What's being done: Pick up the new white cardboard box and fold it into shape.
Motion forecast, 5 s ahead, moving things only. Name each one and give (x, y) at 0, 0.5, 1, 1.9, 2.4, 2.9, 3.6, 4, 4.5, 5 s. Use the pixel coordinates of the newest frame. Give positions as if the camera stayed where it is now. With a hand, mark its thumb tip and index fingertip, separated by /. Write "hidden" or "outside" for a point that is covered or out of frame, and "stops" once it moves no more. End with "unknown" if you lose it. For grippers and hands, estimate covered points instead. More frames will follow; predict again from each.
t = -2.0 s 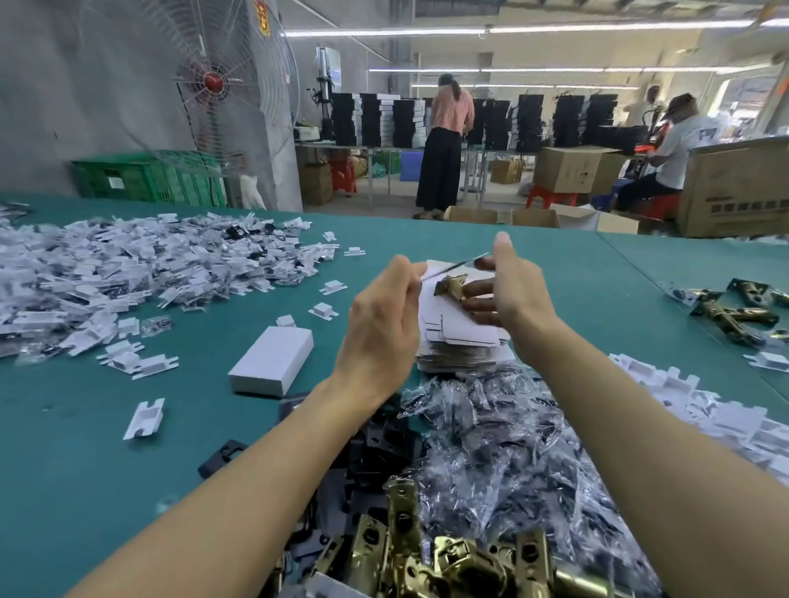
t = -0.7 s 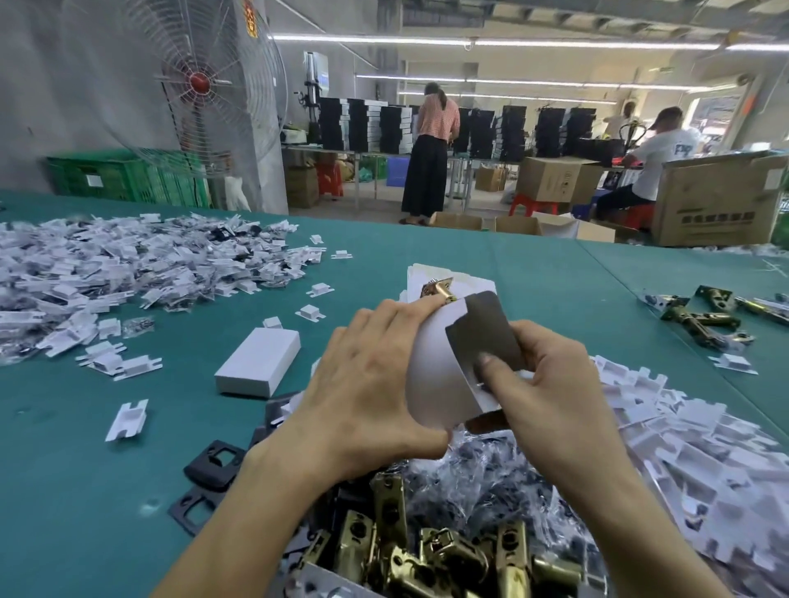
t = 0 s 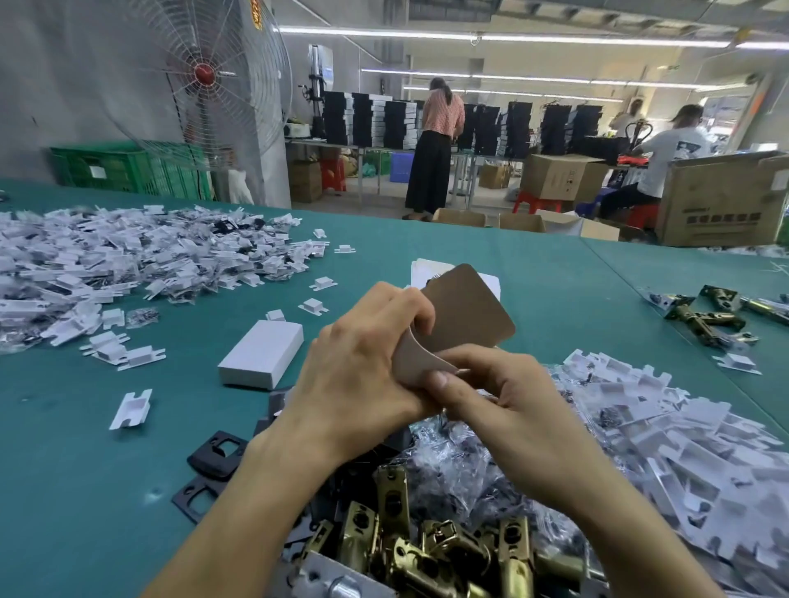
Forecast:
white cardboard box: (441, 335) (434, 357) (442, 362) (417, 411) (405, 426) (419, 404) (417, 417) (437, 381) (435, 387) (429, 326)
left hand: (452, 383)/(429, 329) (446, 420)/(438, 301) (460, 421)/(460, 284) (473, 393)/(456, 345) (454, 387)/(448, 349) (447, 340)/(444, 292) (448, 337)/(455, 323) (479, 357)/(461, 256) (462, 342)/(474, 301) (412, 271)/(467, 323)
right hand: (425, 378)/(407, 371) (467, 353)/(459, 344) (463, 348)/(470, 335) (465, 371)/(445, 345) (462, 387)/(441, 358) (484, 367)/(478, 323) (467, 364)/(459, 334) (508, 331)/(510, 309) (484, 356)/(481, 334) (445, 376)/(456, 311)

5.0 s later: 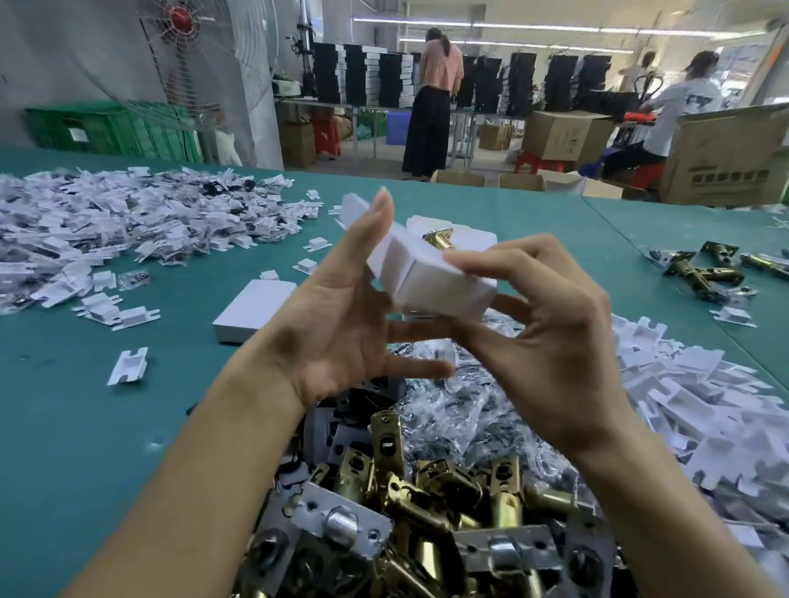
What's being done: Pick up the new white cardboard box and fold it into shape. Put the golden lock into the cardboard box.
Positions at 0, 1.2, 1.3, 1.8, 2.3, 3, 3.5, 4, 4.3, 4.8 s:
white cardboard box: (422, 269) (351, 243) (358, 246) (370, 250) (376, 256) (398, 270) (437, 320) (445, 316) (450, 306) (344, 219)
golden door latch: (450, 480) (437, 475) (438, 466) (447, 467) (447, 467) (486, 468) (529, 254) (481, 278) (481, 269) hidden
left hand: (402, 207)/(461, 268) (401, 256)/(385, 231) (393, 259)/(388, 231) (402, 248)/(390, 234) (404, 273)/(391, 251) (419, 304)/(406, 282) (446, 370)/(441, 339) (446, 370)/(449, 336) (448, 361)/(457, 325) (386, 257)/(381, 228)
right hand: (438, 320)/(450, 253) (411, 510)/(403, 464) (412, 486)/(410, 457) (436, 427)/(436, 406) (477, 453)/(445, 406) (432, 425)/(436, 396) (550, 245)/(581, 207) (477, 291)/(478, 260) (485, 275)/(484, 259) (483, 324)/(468, 301)

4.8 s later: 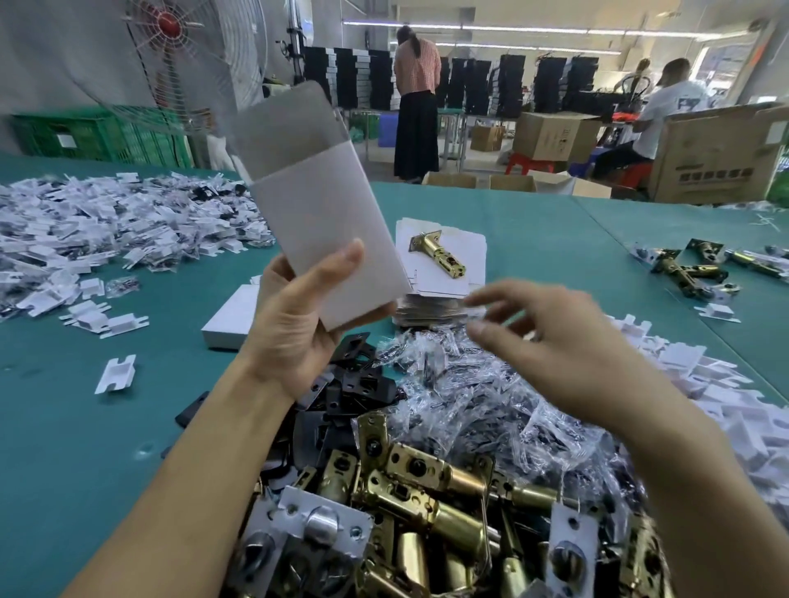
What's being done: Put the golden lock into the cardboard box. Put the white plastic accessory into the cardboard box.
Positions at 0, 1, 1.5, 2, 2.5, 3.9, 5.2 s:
white cardboard box: (327, 224) (374, 241) (370, 240) (406, 267) (412, 275) (382, 255) (349, 236)
white plastic accessory: hidden hidden (591, 354) (502, 185) hidden hidden hidden
left hand: (368, 261)/(364, 232) (410, 291)/(402, 252) (412, 297)/(408, 271) (424, 330)/(421, 302) (422, 327)/(413, 309) (398, 298)/(384, 282) (377, 299)/(355, 285)
right hand: (467, 325)/(453, 303) (635, 388)/(593, 357) (579, 352)/(580, 340) (539, 187)/(546, 138) (459, 241)/(450, 246) (419, 229)/(405, 230) (433, 275)/(401, 272)

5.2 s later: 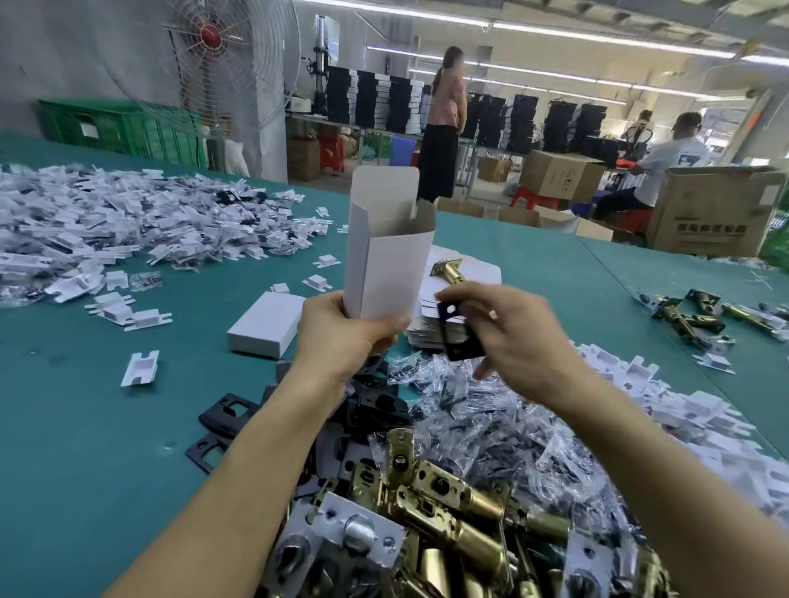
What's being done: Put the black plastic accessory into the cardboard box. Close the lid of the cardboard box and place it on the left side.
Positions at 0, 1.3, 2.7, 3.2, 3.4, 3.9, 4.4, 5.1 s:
white cardboard box: (388, 259) (437, 313) (436, 311) (437, 314) (447, 307) (462, 351) (476, 390) (471, 408)
black plastic plate: (460, 329) (453, 270) (447, 270) hidden hidden hidden hidden hidden
left hand: (408, 321)/(388, 305) (442, 375)/(435, 352) (445, 375)/(437, 354) (450, 375)/(441, 354) (456, 375)/(448, 352) (469, 415)/(478, 380) (481, 383)/(463, 292) (470, 383)/(467, 353)
right hand: (465, 304)/(436, 298) (471, 266)/(431, 269) (452, 277)/(456, 252) (441, 312)/(420, 287) (456, 304)/(441, 269) (514, 339)/(511, 284) (501, 385)/(487, 358) (508, 360)/(494, 357)

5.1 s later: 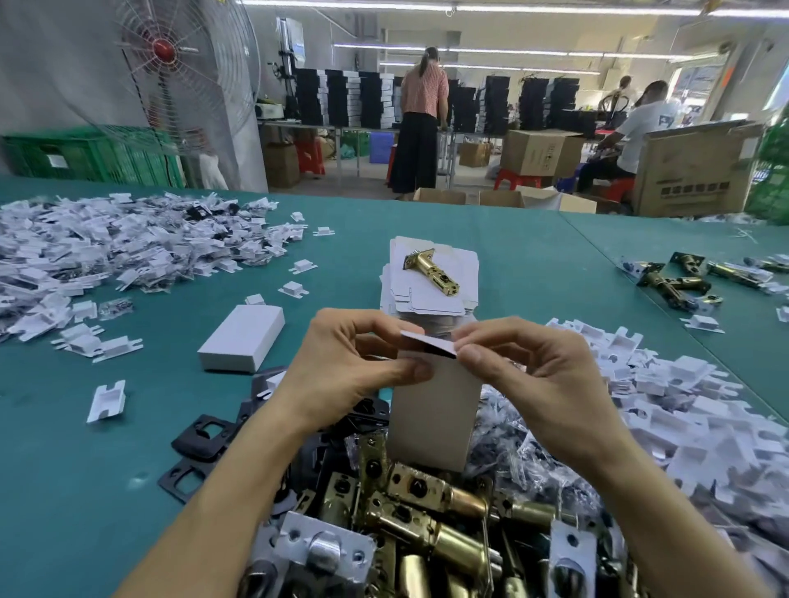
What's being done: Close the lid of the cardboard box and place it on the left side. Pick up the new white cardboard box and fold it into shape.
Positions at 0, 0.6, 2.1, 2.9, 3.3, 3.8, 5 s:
white cardboard box: (435, 404) (437, 406) (406, 322) (225, 321) (245, 315) stops
left hand: (434, 378)/(427, 348) (444, 351)/(428, 329) (375, 295)/(360, 304) (214, 312)/(176, 331) (264, 346)/(214, 331) (257, 342)/(200, 330) (440, 308)/(421, 293)
right hand: (467, 350)/(456, 348) (460, 353)/(456, 349) (460, 344)/(464, 303) (444, 362)/(435, 345) (437, 370)/(428, 354) (445, 376)/(438, 366) (447, 278)/(429, 260)

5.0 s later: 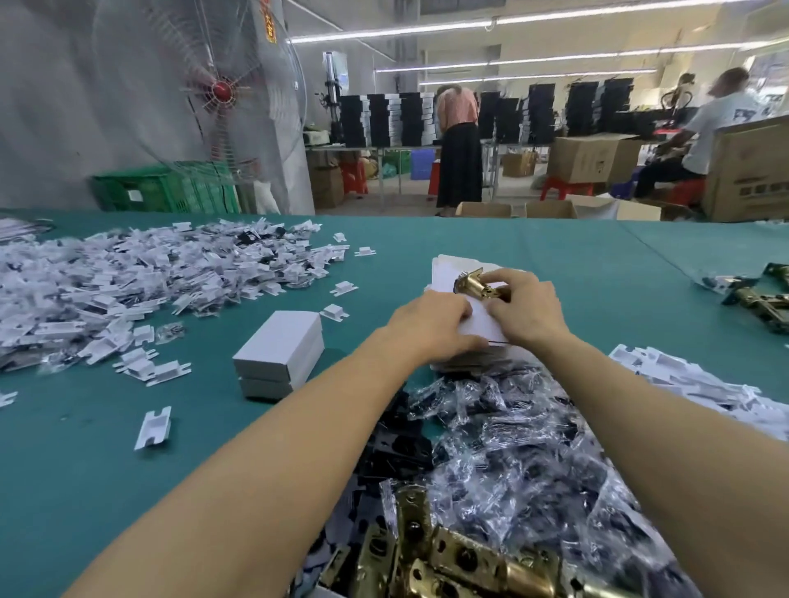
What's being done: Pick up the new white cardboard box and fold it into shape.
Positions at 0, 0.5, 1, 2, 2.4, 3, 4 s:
golden door latch: (478, 287) (496, 286) (532, 264) (495, 273) (467, 287) hidden (462, 287)
white cardboard box: (471, 302) (483, 303) (488, 295) (464, 268) (421, 251) (464, 329) (454, 369)
left hand: (486, 335)/(465, 318) (491, 336)/(462, 322) (452, 308)/(466, 301) (425, 286)/(431, 286) (373, 254)/(379, 260) (495, 358)/(435, 273) (490, 435)/(445, 290)
right hand: (494, 301)/(474, 281) (508, 297)/(498, 279) (541, 276)/(543, 261) (503, 301)/(500, 277) (465, 298)/(468, 288) (479, 330)/(460, 321) (480, 367)/(464, 384)

